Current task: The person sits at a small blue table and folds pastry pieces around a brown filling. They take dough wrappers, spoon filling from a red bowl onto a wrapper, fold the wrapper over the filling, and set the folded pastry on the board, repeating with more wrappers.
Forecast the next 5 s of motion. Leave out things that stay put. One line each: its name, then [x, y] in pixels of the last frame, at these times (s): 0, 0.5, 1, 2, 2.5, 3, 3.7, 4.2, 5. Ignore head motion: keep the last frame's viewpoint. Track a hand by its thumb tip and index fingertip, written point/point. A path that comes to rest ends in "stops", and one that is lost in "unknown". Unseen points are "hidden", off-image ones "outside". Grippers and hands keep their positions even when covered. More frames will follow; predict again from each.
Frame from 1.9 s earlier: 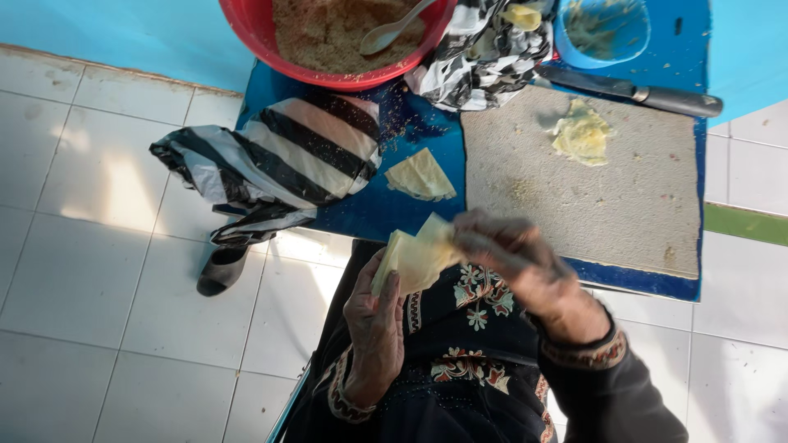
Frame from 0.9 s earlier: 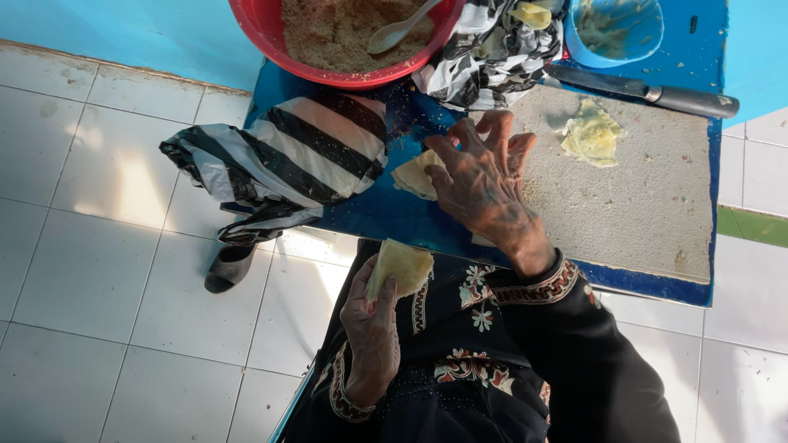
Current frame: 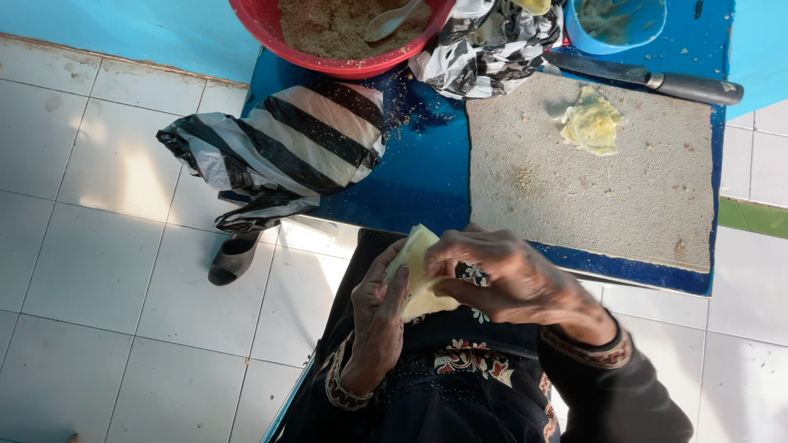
stack of pale yellow dough wrappers: [416, 268] [430, 268] [458, 245] [427, 164] [472, 188] [467, 223] [462, 219] [457, 214] [437, 183]
thin yellow pastry wrapper: hidden hidden hidden hidden hidden hidden hidden [481, 245] [533, 200]
left hand: [404, 268]/[409, 243] [426, 281]/[420, 253] [429, 250]/[427, 225] [417, 178]/[402, 140] [462, 241]/[435, 197] [442, 234]/[437, 187] [427, 218]/[422, 190] [428, 208]/[426, 182] [513, 246]/[523, 204]
right hand: [431, 293]/[428, 274] [433, 271]/[440, 246] [466, 230]/[469, 210] [440, 192]/[436, 173] [460, 224]/[454, 190] [469, 233]/[460, 212] [471, 212]/[482, 205] [504, 236]/[510, 226] [541, 204]/[552, 181]

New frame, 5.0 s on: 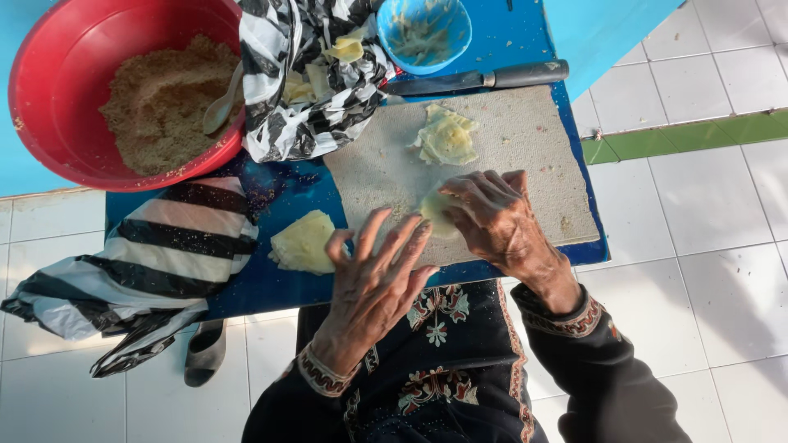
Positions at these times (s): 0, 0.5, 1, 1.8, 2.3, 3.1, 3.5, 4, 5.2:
thin yellow pastry wrapper: [438, 214] [438, 211] [438, 211] [449, 212] [452, 217] [457, 224] [458, 222] [458, 220] [449, 207]
black and white striped plastic bag: [148, 265] [157, 249] [127, 241] [140, 264] stops
left hand: [433, 265]/[425, 225] [222, 285]/[173, 226] [156, 266]/[152, 256] [445, 243]/[438, 217] [445, 240]/[428, 205] [455, 249]/[431, 214] [454, 247]/[430, 213] [453, 243]/[428, 211] [440, 228]/[430, 222]
right hand: [445, 216]/[445, 193] [485, 210]/[490, 194] [484, 207]/[487, 202] [469, 213]/[461, 192] [454, 99]/[444, 55] [441, 106]/[436, 81] [439, 109]/[439, 82] [452, 95]/[451, 81] [483, 214]/[452, 187]

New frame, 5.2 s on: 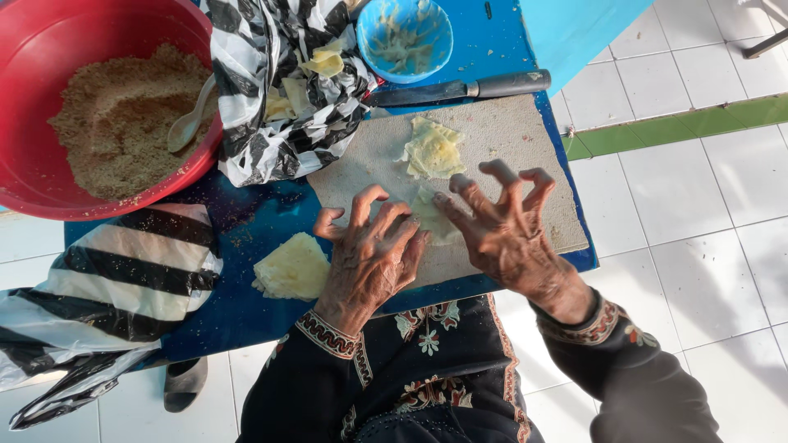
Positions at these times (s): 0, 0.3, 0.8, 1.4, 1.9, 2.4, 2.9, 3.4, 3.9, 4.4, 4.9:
thin yellow pastry wrapper: [432, 214] [430, 220] [433, 211] [444, 212] hidden hidden hidden hidden hidden hidden [454, 209]
white plastic spoon: [190, 122] [190, 122] [190, 122] [190, 122] [217, 114] [222, 89] [193, 96] [204, 113] [203, 105] [122, 100] [467, 170]
left hand: [424, 235]/[413, 231] [420, 234]/[413, 229] [422, 233]/[412, 228] [423, 229]/[419, 229] [460, 234]/[460, 199] [485, 226]/[475, 186] [463, 228]/[466, 199] [461, 229]/[452, 194] [458, 227]/[449, 201] [451, 232]/[452, 200] [429, 222]/[420, 207]
right hand: [467, 219]/[434, 194] [447, 223]/[417, 195] [467, 235]/[437, 209] [456, 212]/[455, 186] [253, 75]/[256, 72] [267, 65]/[282, 71] [255, 64]/[268, 66] [235, 94]/[249, 96] [244, 93]/[258, 91] [181, 54]/[199, 47] [523, 154]/[506, 145]

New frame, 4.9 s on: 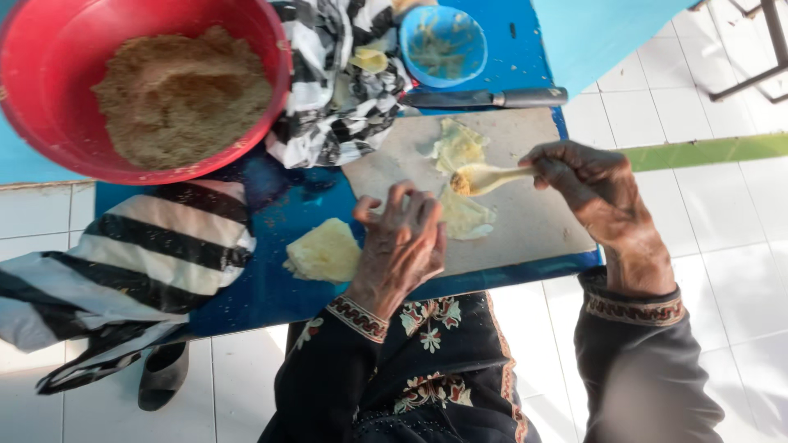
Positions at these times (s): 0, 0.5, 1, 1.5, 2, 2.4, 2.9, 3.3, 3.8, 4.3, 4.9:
thin yellow pastry wrapper: [464, 215] [451, 217] [449, 219] [450, 220] [450, 220] [454, 220] [459, 214] [462, 209] [442, 210] [442, 210] [434, 217]
white plastic spoon: [488, 177] [464, 215] [461, 217] [464, 224] [464, 215] [469, 199] [202, 142] [217, 116] stops
left hand: [440, 226]/[433, 211] [420, 231]/[417, 221] [418, 235]/[417, 220] [419, 236]/[418, 222] [417, 237]/[418, 220] [420, 244]/[419, 215] [432, 198]/[427, 180] [432, 229]/[432, 210] [267, 247]/[204, 231] [413, 235]/[395, 213] [415, 231]/[415, 216]
right hand: [536, 167]/[521, 157] [519, 221]/[504, 208] [520, 231]/[500, 217] [520, 238]/[509, 229] [519, 229]/[508, 219] [540, 214]/[520, 201] [261, 153]/[206, 112] [496, 202]/[492, 183] [510, 217]/[509, 214] [476, 219]/[477, 202] [450, 230]/[455, 210]

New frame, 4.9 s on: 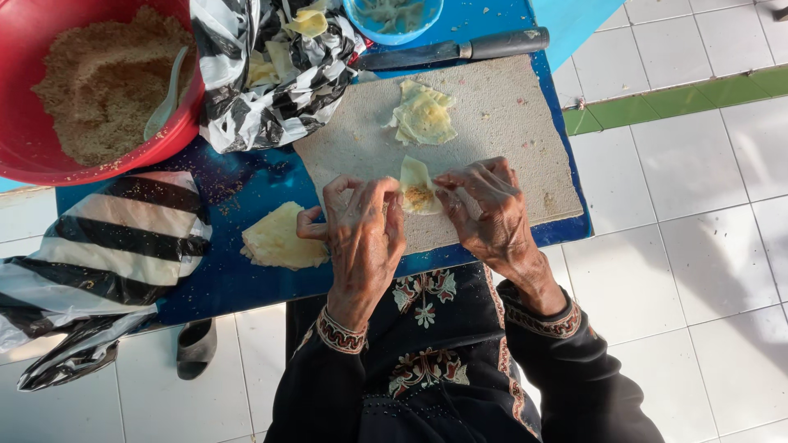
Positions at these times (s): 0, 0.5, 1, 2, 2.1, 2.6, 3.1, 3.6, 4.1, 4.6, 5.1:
thin yellow pastry wrapper: [419, 188] [416, 189] [414, 181] [411, 177] [408, 175] [411, 174] [408, 174] [411, 183] [410, 182] [407, 182] [403, 177]
left hand: [400, 204]/[397, 188] [399, 208]/[389, 177] [403, 210]/[402, 195] [402, 210]/[402, 195] [401, 205]/[401, 192] [402, 206]/[406, 193] [402, 201]/[406, 186] [405, 203]/[403, 190] [402, 205]/[405, 187] [405, 207]/[403, 189] [375, 222]/[356, 184]
right hand: [439, 200]/[441, 178] [428, 205]/[426, 187] [426, 218]/[417, 197] [413, 207]/[411, 193] [413, 204]/[412, 190] [418, 218]/[413, 192] [413, 192]/[417, 182] [428, 214]/[421, 186] [421, 207]/[415, 185] [420, 202]/[414, 178] [410, 199]/[410, 159]

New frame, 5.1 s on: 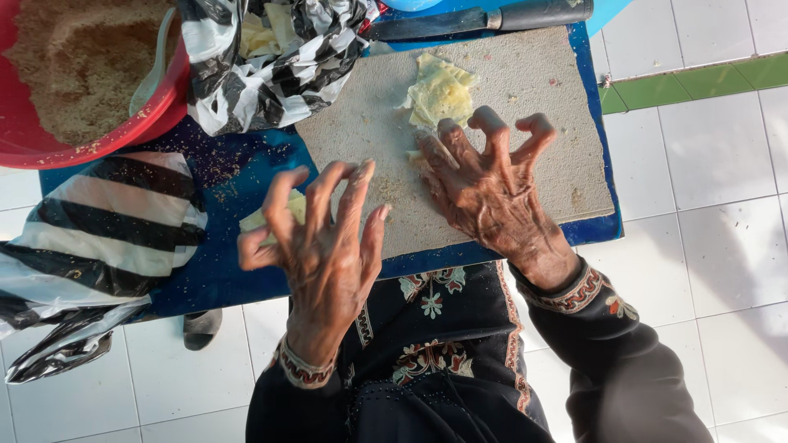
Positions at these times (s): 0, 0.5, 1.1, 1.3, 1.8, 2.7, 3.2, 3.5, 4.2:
thin yellow pastry wrapper: [419, 160] [425, 172] [277, 188] [268, 151] stops
thin yellow pastry wrapper: hidden hidden [442, 91] [440, 89] [483, 68] [449, 188] [455, 187] stops
left hand: [386, 209]/[366, 167] [401, 223]/[385, 185] [272, 199]/[254, 170] [346, 191]/[330, 158] [426, 160]/[413, 127] [424, 228]/[422, 203] [430, 224]/[425, 201] [430, 227]/[426, 201] [442, 234]/[433, 208]
right hand: [424, 182]/[427, 139] [420, 183]/[423, 158] [450, 126]/[452, 109] [457, 115]/[461, 103] [473, 80]/[478, 73] [469, 192]/[442, 172] [496, 180]/[464, 157] [462, 41]/outside [445, 28]/outside

